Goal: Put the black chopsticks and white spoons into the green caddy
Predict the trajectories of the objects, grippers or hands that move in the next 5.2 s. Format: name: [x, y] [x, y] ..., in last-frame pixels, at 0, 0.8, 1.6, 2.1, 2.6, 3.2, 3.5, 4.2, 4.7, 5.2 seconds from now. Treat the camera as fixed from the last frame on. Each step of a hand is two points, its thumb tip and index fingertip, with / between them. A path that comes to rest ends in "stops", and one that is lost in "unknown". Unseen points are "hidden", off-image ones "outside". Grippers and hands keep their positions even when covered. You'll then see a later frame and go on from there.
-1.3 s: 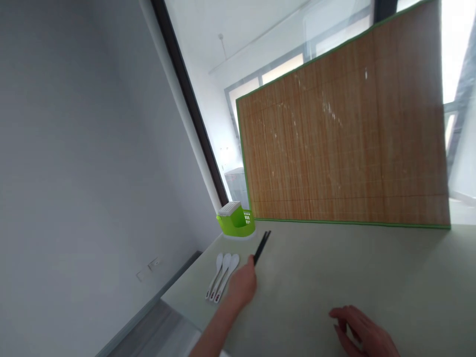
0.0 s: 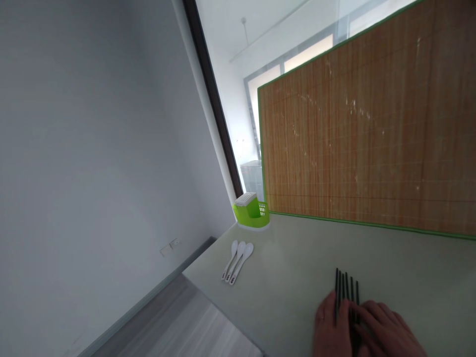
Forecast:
bunch of white spoons: [237, 261] [239, 255] [399, 317] [392, 318] [397, 322] stops
green utensil caddy: [251, 212] [251, 212] [251, 212] [251, 212] [251, 212] [253, 212] [252, 212] [325, 217] [391, 251] [390, 255]
left hand: [350, 337]/[339, 297] [233, 264]/[234, 262] [381, 338]/[383, 317] unknown
right hand: [361, 329]/[348, 306] [361, 326]/[350, 304] [400, 299]/[396, 277] [387, 311]/[378, 293] [383, 316]/[376, 293] [406, 308]/[399, 287] [406, 307]/[402, 288] [401, 301]/[392, 290] [410, 297]/[400, 286] [416, 296]/[407, 285]

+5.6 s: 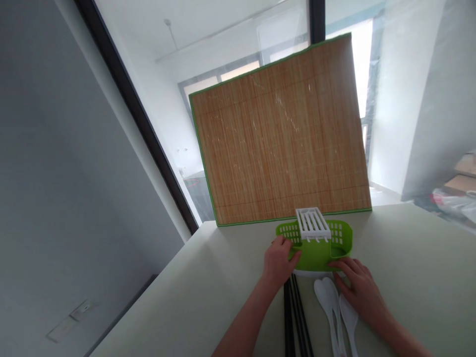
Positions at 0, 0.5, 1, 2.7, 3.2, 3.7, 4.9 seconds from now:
pair of black chopsticks: hidden hidden hidden hidden hidden [314, 312] [309, 277]
left hand: [298, 252]/[294, 250] [286, 278]/[281, 286] [295, 293]/[288, 299] [298, 301]/[296, 301] [298, 300]/[296, 300] [297, 298]/[296, 298] [312, 267]/[316, 261]
right hand: [336, 275]/[330, 267] [335, 280]/[331, 275] [313, 313]/[318, 316] [325, 325]/[321, 325] [321, 325]/[317, 324] [325, 317]/[322, 323] [311, 287]/[305, 281]

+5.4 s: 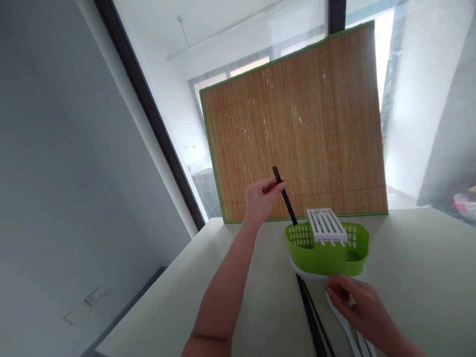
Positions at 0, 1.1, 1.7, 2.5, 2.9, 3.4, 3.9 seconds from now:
bunch of black chopsticks: [313, 320] [313, 320] [302, 316] [298, 326] stops
pair of black chopsticks: [286, 198] [305, 225] stops
pair of black chopsticks: hidden hidden hidden [306, 312] [308, 300] [309, 287] [330, 307]
left hand: [286, 186]/[285, 181] [297, 216]/[298, 222] [289, 273]/[294, 269] [286, 281]/[291, 275] [290, 269]/[291, 272] [306, 269]/[308, 268] [343, 313]/[342, 303]
right hand: [330, 292]/[330, 292] [321, 309]/[326, 313] [320, 329]/[315, 326] [318, 318]/[314, 318] [313, 300]/[314, 304] [312, 293]/[316, 300] [330, 318]/[321, 311]

